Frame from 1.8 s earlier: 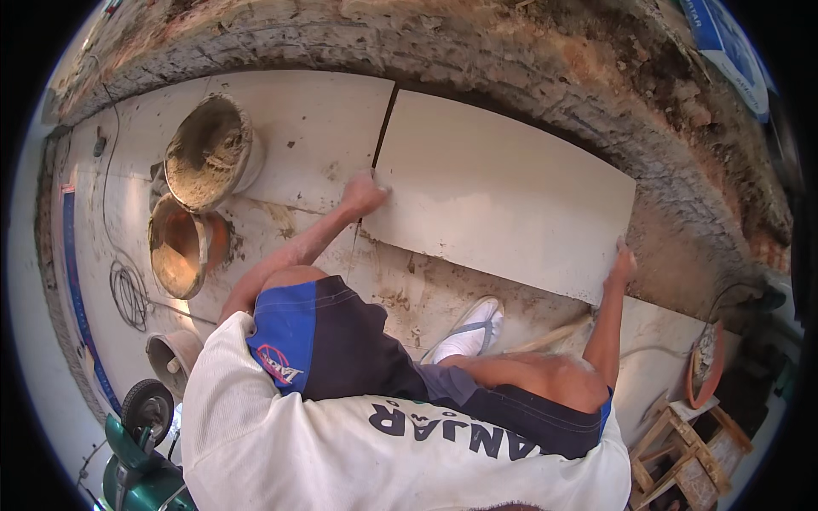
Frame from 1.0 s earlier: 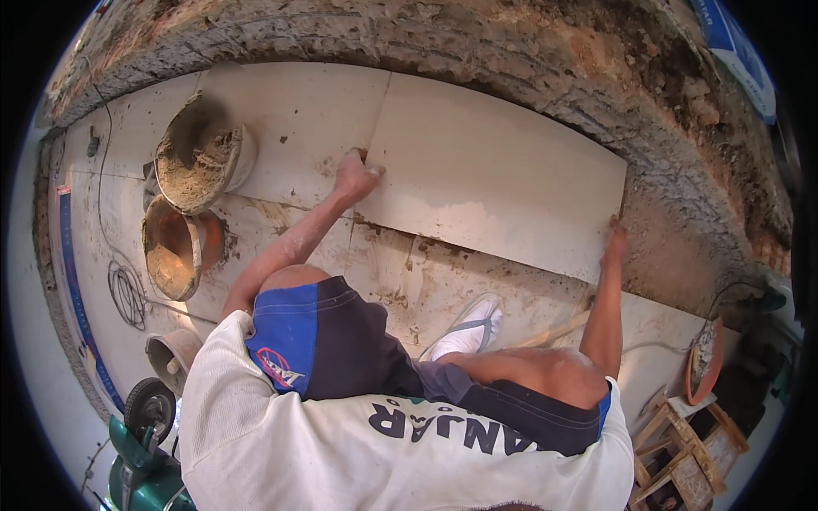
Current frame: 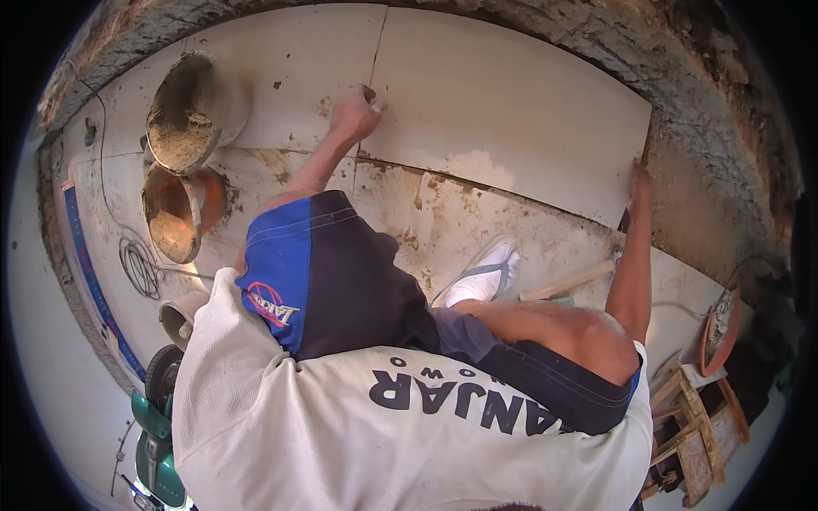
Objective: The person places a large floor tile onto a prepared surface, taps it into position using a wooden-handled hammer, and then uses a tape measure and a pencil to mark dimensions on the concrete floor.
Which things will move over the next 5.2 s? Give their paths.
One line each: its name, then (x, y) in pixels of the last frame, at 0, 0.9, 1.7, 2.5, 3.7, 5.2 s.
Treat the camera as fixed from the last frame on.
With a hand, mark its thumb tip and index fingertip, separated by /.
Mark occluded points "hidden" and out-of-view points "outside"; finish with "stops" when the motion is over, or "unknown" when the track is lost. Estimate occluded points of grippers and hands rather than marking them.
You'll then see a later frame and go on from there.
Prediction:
large cream floor tile: (511, 109) (506, 112) (511, 128) (510, 114) stops
wooden-handled hammer: (578, 278) (578, 278) (578, 278) (576, 280) (730, 161) (720, 168)
left hand: (385, 107)/(372, 98) (358, 155)/(369, 91) (354, 155)/(375, 92) (387, 84)/(385, 33) unknown
right hand: (635, 158)/(629, 161) (626, 158)/(628, 166) (619, 166)/(625, 171) (607, 256)/(621, 258) (711, 143)/(724, 139) (710, 145)/(719, 133)

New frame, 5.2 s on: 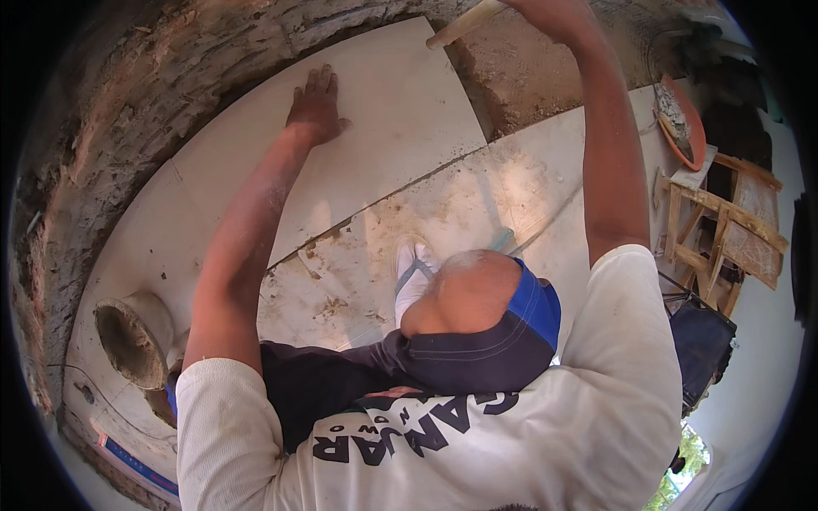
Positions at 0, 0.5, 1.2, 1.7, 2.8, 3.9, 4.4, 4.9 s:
wooden-handled hammer: (473, 18) (446, 23) (455, 46) (362, 149) (482, 129) (333, 197) (287, 241) (262, 269)
left hand: (343, 122)/(330, 74) (347, 134)/(331, 85) (246, 264)/(213, 209) (253, 275)/(221, 221) (249, 281)/(218, 226) (252, 275)/(217, 225) stops
right hand: outside outside (497, 8)/outside (426, 76)/(443, 39) (516, 98)/(532, 73) (405, 146)/(416, 109) (338, 215)/(333, 182) (302, 251)/(283, 224)

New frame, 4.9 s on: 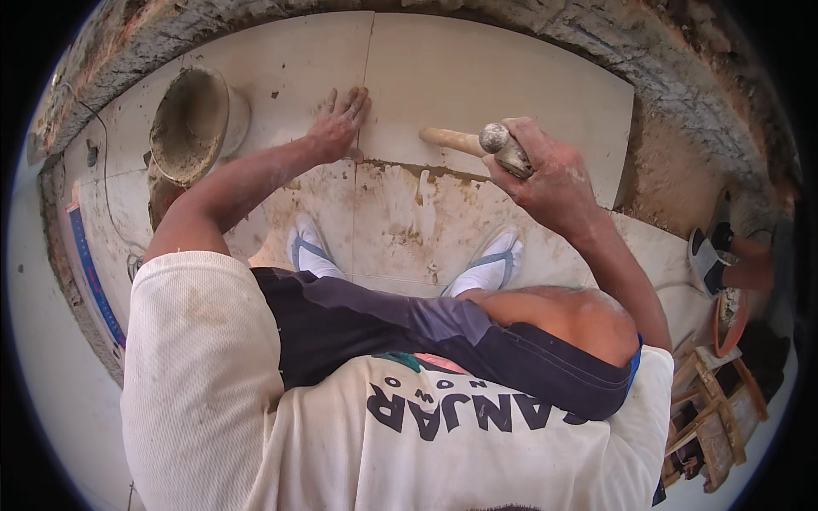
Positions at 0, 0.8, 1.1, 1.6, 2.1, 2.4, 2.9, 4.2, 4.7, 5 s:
wooden-handled hammer: (467, 143) (450, 154) (448, 149) (666, 193) (650, 230) (650, 225) (653, 194) (477, 125) (428, 139) (434, 136)
left hand: (359, 161)/(367, 100) (358, 159)/(367, 100) (357, 160)/(367, 101) (472, 163)/(495, 109) unknown
right hand: (497, 162)/(506, 130) (478, 175)/(483, 143) (477, 175)/(482, 143) (682, 219)/(700, 215) (664, 255)/(680, 252) (663, 250)/(677, 251) (668, 218)/(687, 214) (509, 145)/(526, 116) (465, 165)/(469, 134) (468, 166)/(473, 136)

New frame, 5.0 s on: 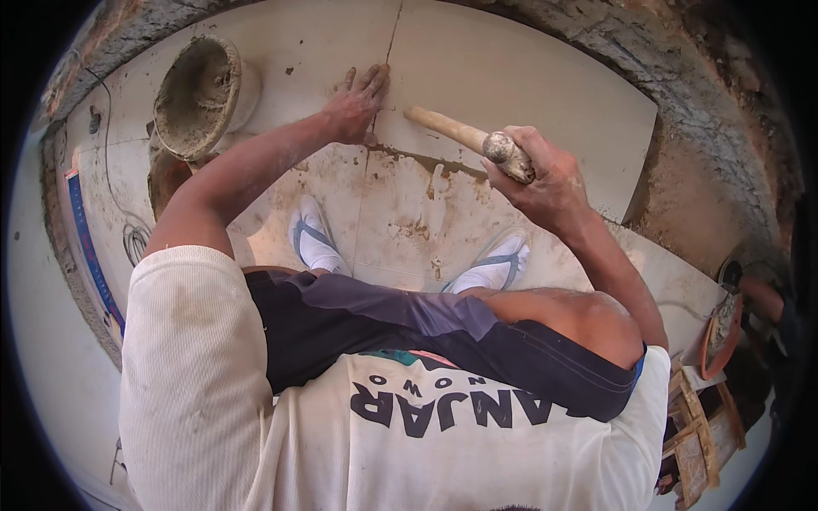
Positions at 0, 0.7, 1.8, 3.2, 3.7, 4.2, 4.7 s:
wooden-handled hammer: (463, 134) (507, 142) (649, 225) (600, 175) (429, 79) (322, 84) (303, 149)
right hand: (494, 169)/(503, 140) (536, 170)/(551, 146) (668, 260)/(687, 254) (636, 226)/(645, 219) (479, 168)/(465, 122) (342, 148)/(322, 128) (293, 187)/(287, 174)

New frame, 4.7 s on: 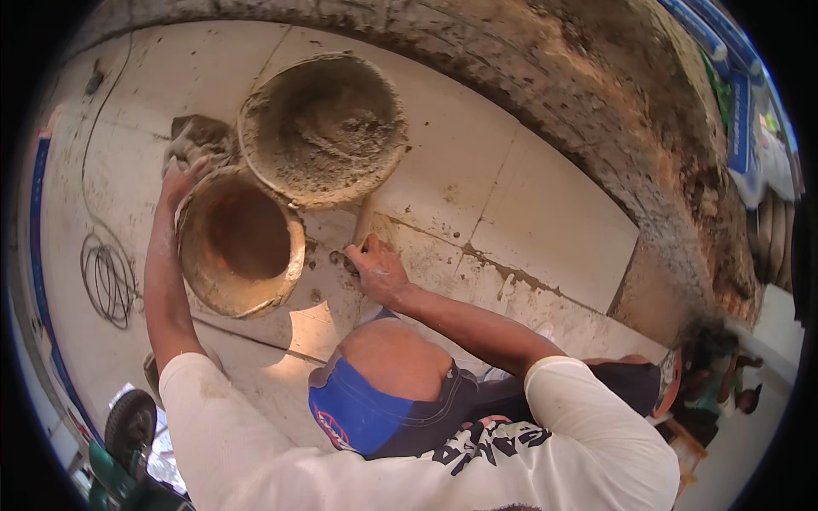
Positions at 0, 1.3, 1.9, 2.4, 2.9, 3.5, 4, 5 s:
wooden-handled hammer: (362, 227) hidden (381, 186) stops
dirty grey rag: (198, 143) (450, 207) (466, 241) (544, 288) (497, 255) (561, 287) (605, 308) (568, 295)
green-handled putty knife: (538, 371) (538, 371) (538, 371) (538, 371) (538, 371) (545, 391) (552, 402) (609, 249)
left hand: (215, 157)/(192, 151) (345, 140)/(366, 121) (458, 276)/(460, 237) (530, 298)/(552, 287) (472, 283)/(501, 249) (548, 315)/(564, 283) (597, 316)/(612, 303) (684, 185)/(701, 173)
right hand: (364, 270)/(359, 254) (585, 200)/(586, 184) (583, 331)/(587, 322) (617, 383)/(617, 377) (608, 358)/(608, 360) (547, 385)/(548, 394) (545, 402)/(546, 407) (616, 265)/(615, 257)

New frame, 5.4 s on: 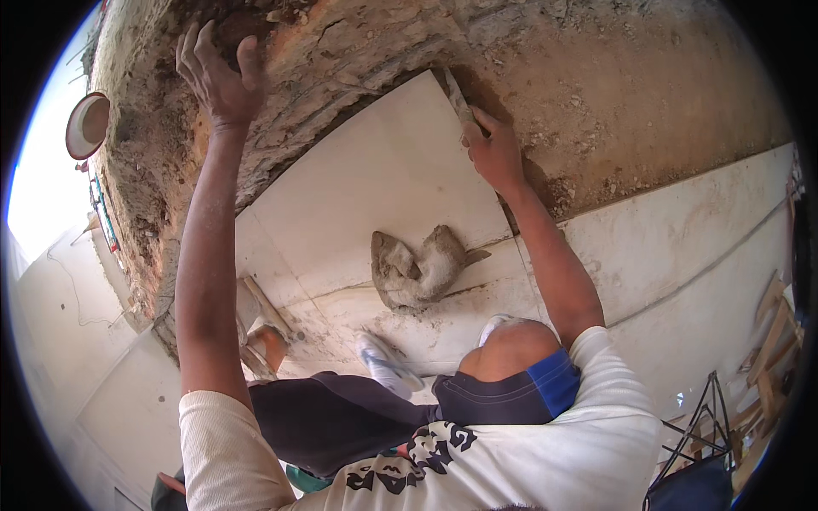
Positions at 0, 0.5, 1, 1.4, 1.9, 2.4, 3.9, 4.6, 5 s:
green-handled putty knife: (461, 106) (460, 99) (493, 105) (465, 90) (468, 81) (461, 102) (534, 224) (544, 211) (539, 198)
right hand: (468, 127)/(465, 117) (471, 116)/(469, 96) (509, 124)/(503, 106) (484, 110)/(476, 92) (480, 100)/(479, 84) (466, 127)/(470, 120) (535, 258)/(545, 241) (549, 248)/(558, 237) (546, 239)/(554, 231)

